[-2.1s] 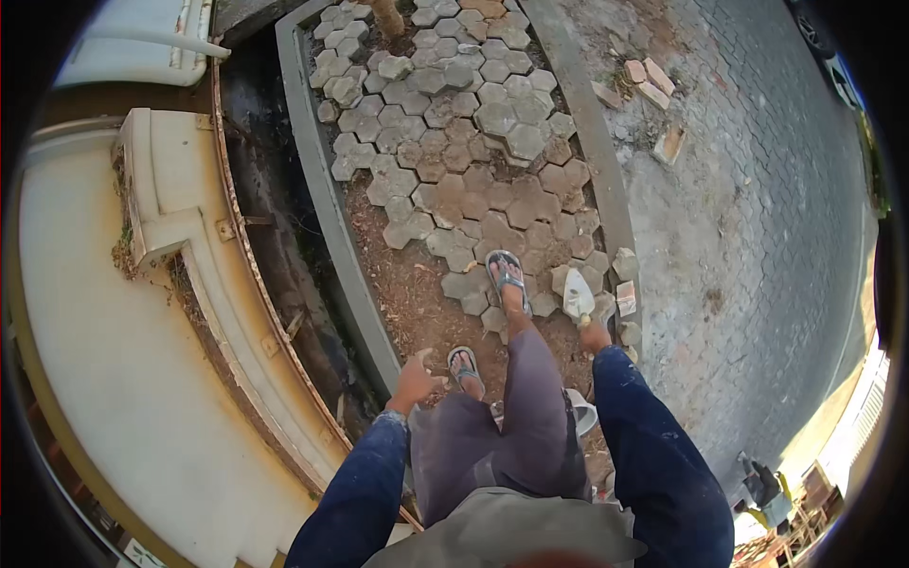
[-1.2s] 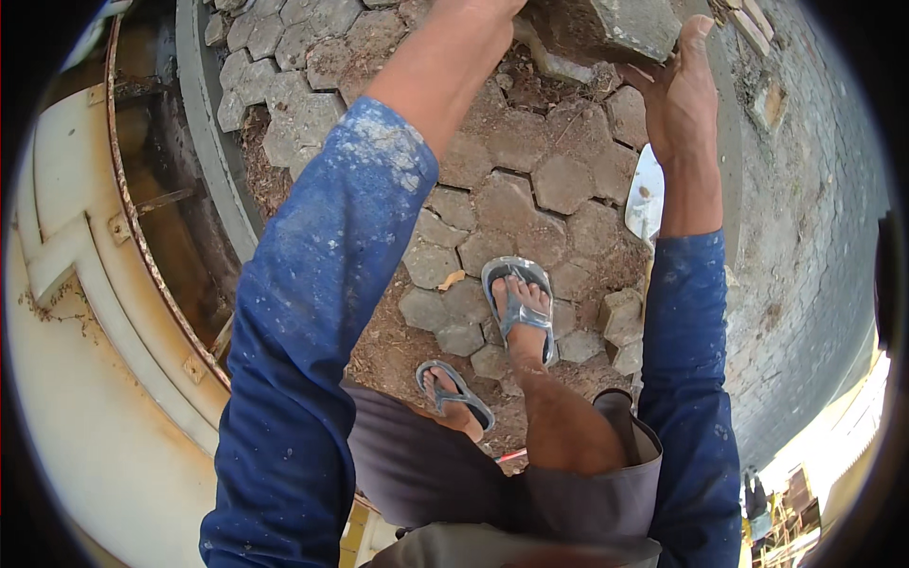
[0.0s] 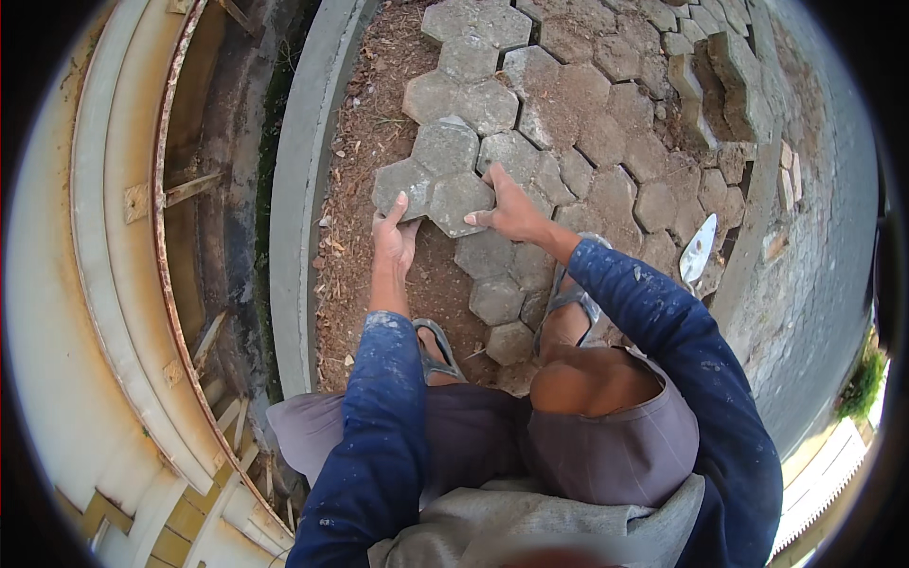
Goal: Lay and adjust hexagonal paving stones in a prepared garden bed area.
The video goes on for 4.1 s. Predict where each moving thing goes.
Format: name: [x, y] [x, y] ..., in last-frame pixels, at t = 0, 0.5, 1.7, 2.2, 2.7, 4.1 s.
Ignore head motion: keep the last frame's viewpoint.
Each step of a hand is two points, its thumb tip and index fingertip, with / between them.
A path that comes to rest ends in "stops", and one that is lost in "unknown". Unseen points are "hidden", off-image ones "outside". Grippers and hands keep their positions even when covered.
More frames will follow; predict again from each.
triple-hexagon paving stone: [435, 176] [440, 180] [440, 179] [424, 233] [419, 210] [370, 129]
left hand: [406, 193]/[400, 182] [397, 193]/[398, 183] [383, 189]/[394, 180] [385, 196]/[392, 190] [380, 192]/[393, 184] [351, 197]/[340, 159]
right hand: [466, 218]/[485, 180] [488, 227]/[487, 180] [487, 217]/[493, 180] [370, 180]/[355, 119] [401, 184]/[387, 135] [458, 413]/[479, 417]

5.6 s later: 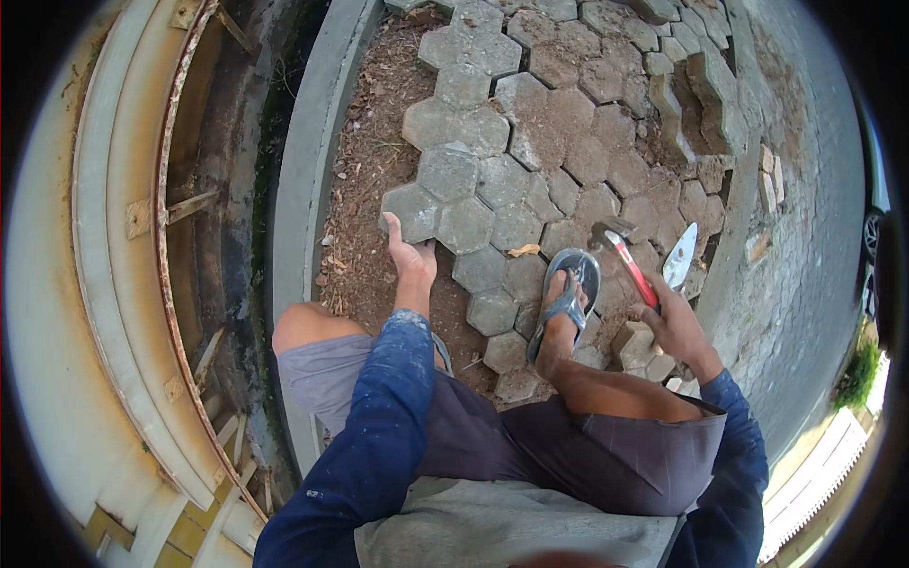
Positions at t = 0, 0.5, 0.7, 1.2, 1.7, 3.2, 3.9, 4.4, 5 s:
triple-hexagon paving stone: [439, 202] [439, 204] [437, 204] [437, 214] [437, 211] [388, 234] [423, 211] stops
red-handled claw hammer: [629, 263] [471, 117] [460, 109] [464, 120] [464, 120] [604, 163] [603, 167] [559, 179] [555, 173]
left hand: [384, 214]/[400, 206] [382, 212]/[399, 202] [384, 212]/[401, 204] [379, 216]/[398, 210] [384, 218]/[401, 212] [334, 237]/[345, 222] [372, 223]/[382, 209] [380, 225]/[384, 210] [386, 229]/[389, 213]
right hand: [639, 307]/[643, 268] [502, 121]/[502, 108] [507, 125]/[505, 110] [500, 146]/[507, 133] [510, 152]/[511, 140] [604, 207]/[610, 200] [596, 213]/[603, 213] [566, 233]/[576, 227] [562, 225]/[567, 207]

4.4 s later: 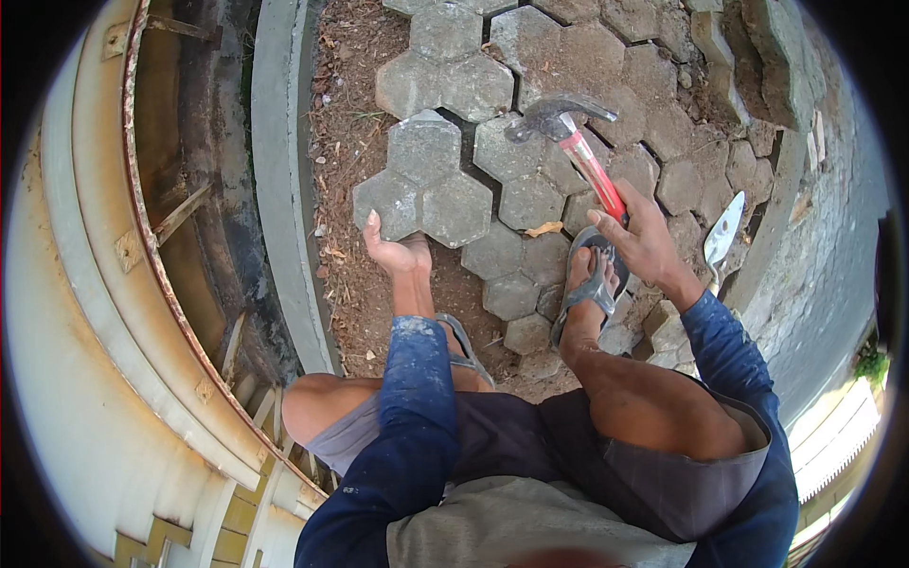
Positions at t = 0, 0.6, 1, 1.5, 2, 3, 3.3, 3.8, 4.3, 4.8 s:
triple-hexagon paving stone: [423, 185] [429, 181] [433, 181] [439, 173] [445, 161] [443, 165] [443, 167] [441, 164] [438, 168] [449, 181]
red-handled claw hammer: [584, 156] [581, 152] [439, 130] [442, 144] [467, 222] [464, 110] [474, 146] [486, 186] [456, 71] [491, 34]
left hand: [370, 214]/[376, 190] [379, 214]/[383, 190] [382, 204]/[391, 183] [390, 194]/[403, 181] [399, 183]/[413, 196] [400, 183]/[411, 198] [399, 180]/[413, 205] [395, 181]/[416, 206] [398, 179]/[385, 210] [483, 142]/[406, 96]
right hand: [594, 216]/[606, 205] [589, 212]/[596, 185] [502, 142]/[493, 117] [501, 162]/[493, 138] [543, 231]/[531, 216] [526, 154]/[525, 138] [531, 178]/[533, 164] [539, 215]/[535, 199] [504, 127]/[513, 110] [525, 77]/[533, 68]

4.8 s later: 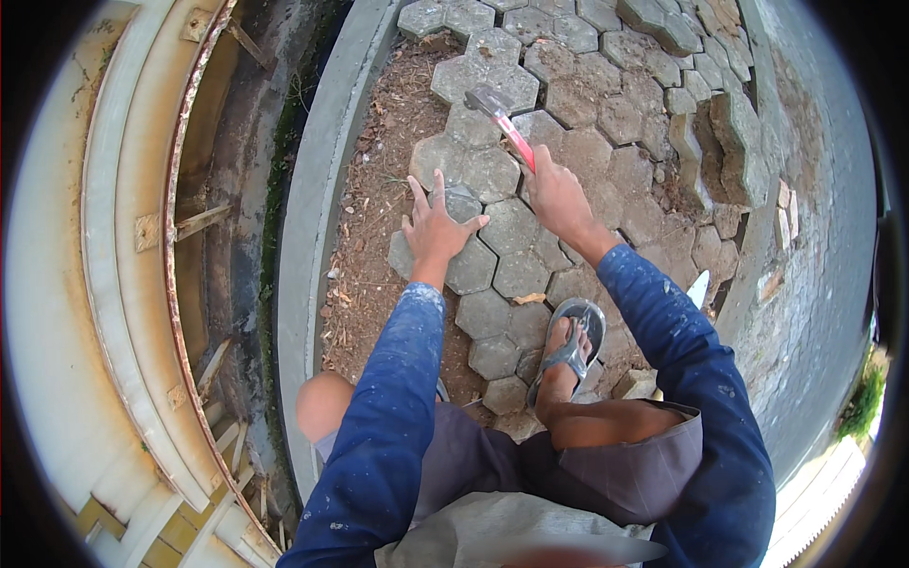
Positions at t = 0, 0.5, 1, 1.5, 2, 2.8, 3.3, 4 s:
pointed trowel with wooden handle: [697, 291] [697, 291] [697, 291] [697, 291] [697, 291] [697, 291] [697, 291] [687, 324]
red-handled claw hammer: [510, 131] [496, 126] [503, 172] [523, 205] [622, 309] [529, 507] [490, 490] [486, 490]
left hand: [489, 220]/[433, 171] [486, 222]/[431, 172] [483, 221]/[428, 172] [474, 222]/[420, 172] [468, 212]/[419, 161] [455, 161]/[407, 127] [513, 181]/[488, 135] [678, 329]/[687, 303]
right hand: [531, 170]/[538, 163] [525, 165]/[528, 154] [530, 212]/[532, 202] [543, 243]/[546, 229] [603, 345]/[616, 338] [498, 495]/[501, 498] [476, 495]/[477, 497] [481, 537]/[484, 521]

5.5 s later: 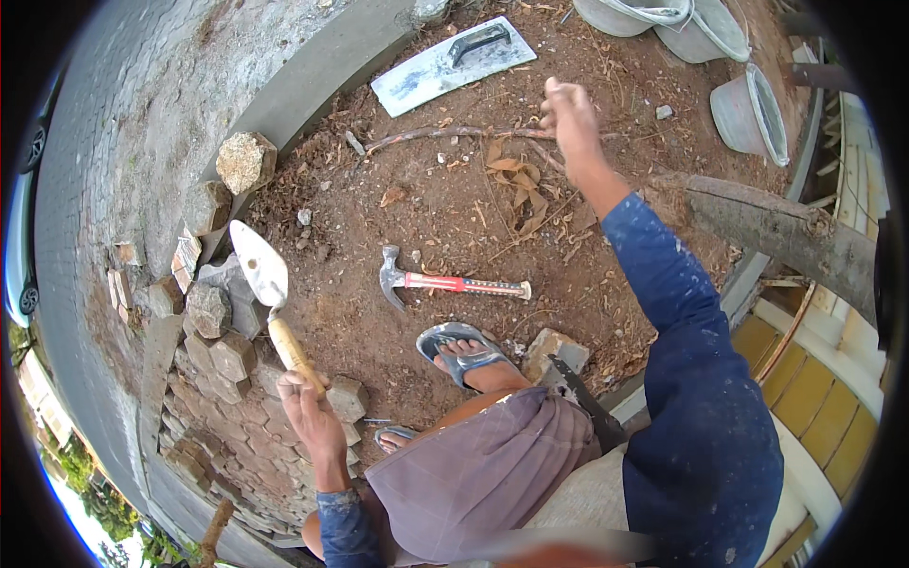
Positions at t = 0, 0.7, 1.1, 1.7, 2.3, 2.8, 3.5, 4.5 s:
pointed trowel with wooden handle: [270, 295] [633, 118] [547, 173] [558, 157] [495, 191] [503, 240] [498, 246] [604, 306]
red-handled claw hammer: [447, 283] [425, 298] [370, 284] [274, 255] [295, 256] stops
long thin stick: [462, 132] [462, 132] [462, 132] [462, 132] [462, 132] [396, 197] [314, 274] [314, 274]
clump of dry leaves and soil: [516, 187] [516, 187] [516, 187] [516, 187] [497, 251] [484, 291] [469, 301] [469, 301]
left hand: [304, 383]/[301, 379] [450, 313]/[454, 300] [383, 289]/[385, 273] [292, 263]/[264, 257] [414, 276]/[384, 246] [436, 224]/[452, 183] [395, 252]/[361, 225] [445, 298]/[452, 269]
right hand: [559, 86]/[552, 106] [626, 174]/[637, 161] [599, 238]/[603, 215] [590, 229]/[591, 206] [544, 258]/[546, 239] [545, 313]/[547, 287] [555, 296]/[554, 279] [565, 356]/[582, 347]

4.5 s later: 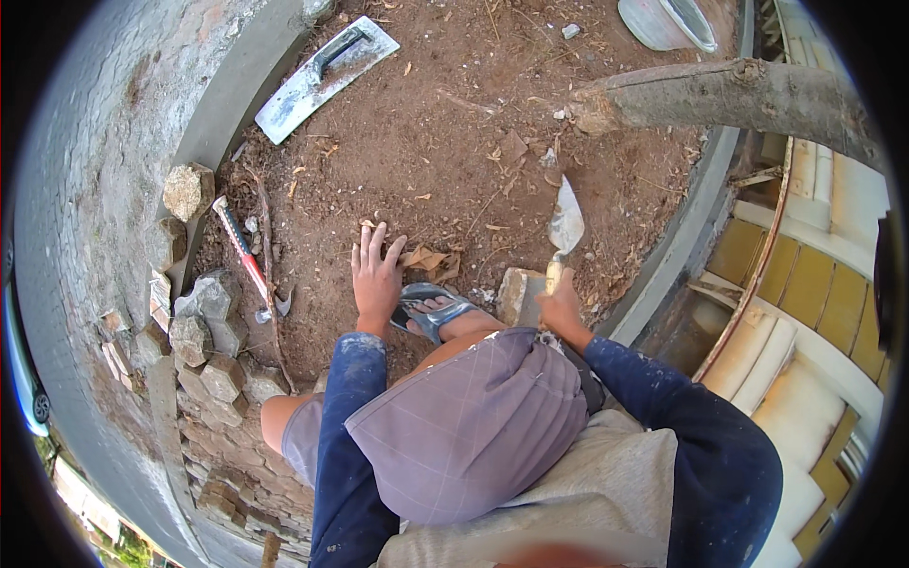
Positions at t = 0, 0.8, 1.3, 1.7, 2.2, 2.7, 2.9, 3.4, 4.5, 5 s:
pointed trowel with wooden handle: [564, 231] [475, 239] [430, 207] [439, 217] [414, 263] [287, 474] [258, 450] [317, 336] [272, 465] [298, 499]
clump of dry leaves and soil: [430, 261] [430, 261] [430, 261] [430, 261] [380, 272] [306, 485] [321, 489] [318, 488] [393, 502] [402, 501]
left hand: [403, 264]/[400, 234] [391, 237]/[354, 214] [387, 236]/[347, 221] [395, 215]/[350, 209] [343, 247]/[318, 254] [317, 496]/[309, 485] [334, 497]/[343, 494] [336, 460]/[316, 473] [386, 496]/[400, 499] [376, 491]/[386, 499]
right hand: [540, 292]/[555, 279] [519, 308]/[520, 281] [490, 256]/[486, 236] [478, 285]/[477, 276] [448, 302]/[433, 291] [324, 453]/[310, 441] [302, 432]/[285, 422] [379, 328]/[362, 318] [294, 456]/[286, 447] [311, 492]/[308, 482]

